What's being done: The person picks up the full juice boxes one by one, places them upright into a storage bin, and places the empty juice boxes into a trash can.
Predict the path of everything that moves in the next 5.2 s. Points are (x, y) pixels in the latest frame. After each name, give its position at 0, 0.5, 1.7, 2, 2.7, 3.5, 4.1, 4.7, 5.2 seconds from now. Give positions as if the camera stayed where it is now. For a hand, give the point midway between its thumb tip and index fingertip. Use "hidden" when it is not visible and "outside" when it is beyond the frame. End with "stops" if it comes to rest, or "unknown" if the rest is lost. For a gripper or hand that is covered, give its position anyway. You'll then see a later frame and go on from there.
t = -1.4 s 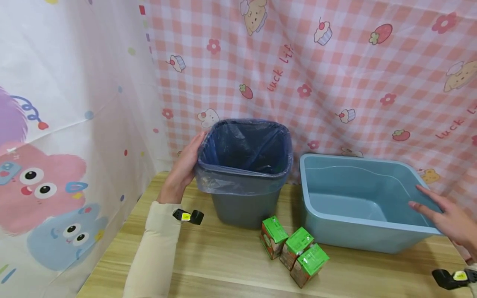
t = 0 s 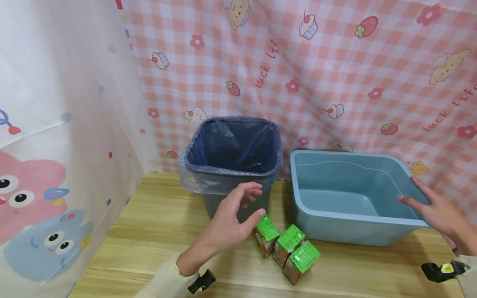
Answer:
green-topped juice box: (265, 235) (266, 234) (267, 231) (268, 225) (274, 219) (297, 211) (313, 208) (327, 189) (328, 184)
left hand: (262, 197) (273, 216) (271, 219) (272, 212) (280, 206) (301, 193) (315, 188) (328, 170) (334, 167)

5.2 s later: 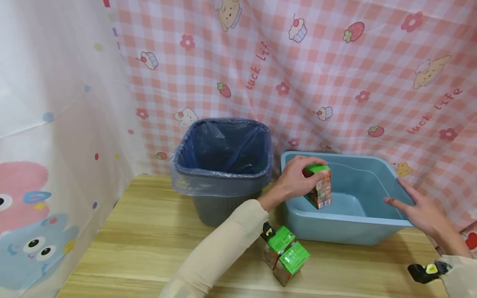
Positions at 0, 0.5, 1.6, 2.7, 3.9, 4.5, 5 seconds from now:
green-topped juice box: (317, 185) (313, 180) (307, 187) (303, 192) (300, 198) (293, 196) (293, 196)
left hand: (323, 168) (320, 169) (315, 178) (308, 184) (311, 176) (316, 169) (324, 174)

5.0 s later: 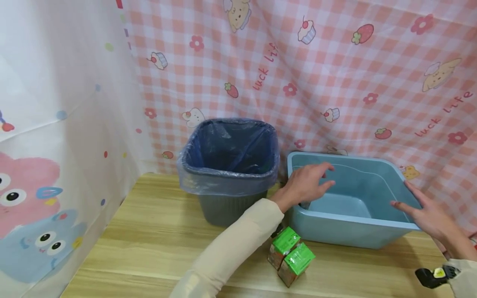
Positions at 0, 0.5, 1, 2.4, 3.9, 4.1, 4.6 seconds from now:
green-topped juice box: (296, 264) (296, 264) (296, 264) (298, 265) (307, 265) (308, 264) (316, 252)
left hand: (330, 176) (334, 191) (323, 205) (305, 262) (318, 255) (320, 252) (325, 233)

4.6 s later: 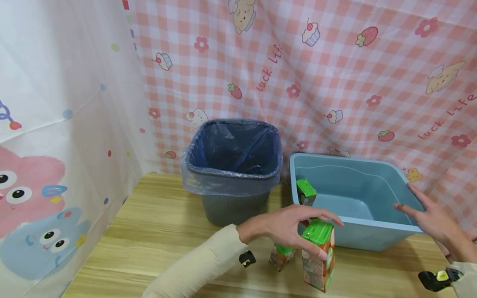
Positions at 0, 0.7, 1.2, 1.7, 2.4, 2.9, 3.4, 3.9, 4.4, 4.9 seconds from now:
green-topped juice box: (318, 253) (337, 219) (345, 194) (346, 184) (339, 187) (331, 188) (325, 192) (322, 193) (318, 196) (318, 197)
left hand: (328, 234) (339, 196) (340, 173) (345, 167) (344, 175) (337, 181) (332, 182) (328, 182) (324, 186) (321, 191)

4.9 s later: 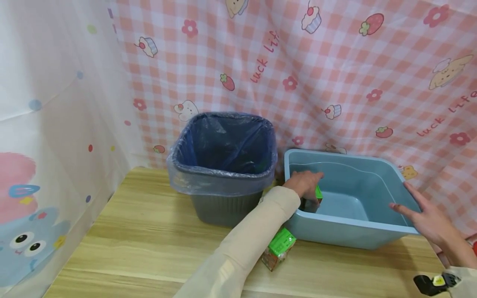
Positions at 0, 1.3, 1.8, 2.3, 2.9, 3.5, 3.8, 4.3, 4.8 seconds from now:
left hand: (316, 189) (322, 188) (329, 180) (341, 180) (342, 185) (307, 209) (294, 225) (291, 244) (290, 246)

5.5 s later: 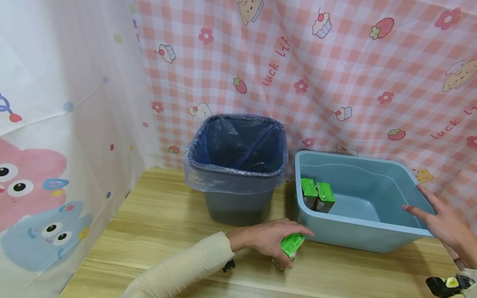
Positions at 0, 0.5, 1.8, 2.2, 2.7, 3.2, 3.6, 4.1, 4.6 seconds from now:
green-topped juice box: (288, 250) (288, 250) (299, 247) (313, 236) (332, 205) (345, 191) (345, 181) (351, 174) (357, 175)
left hand: (299, 246) (300, 246) (314, 236) (327, 221) (343, 188) (353, 173) (353, 163) (356, 157) (360, 157)

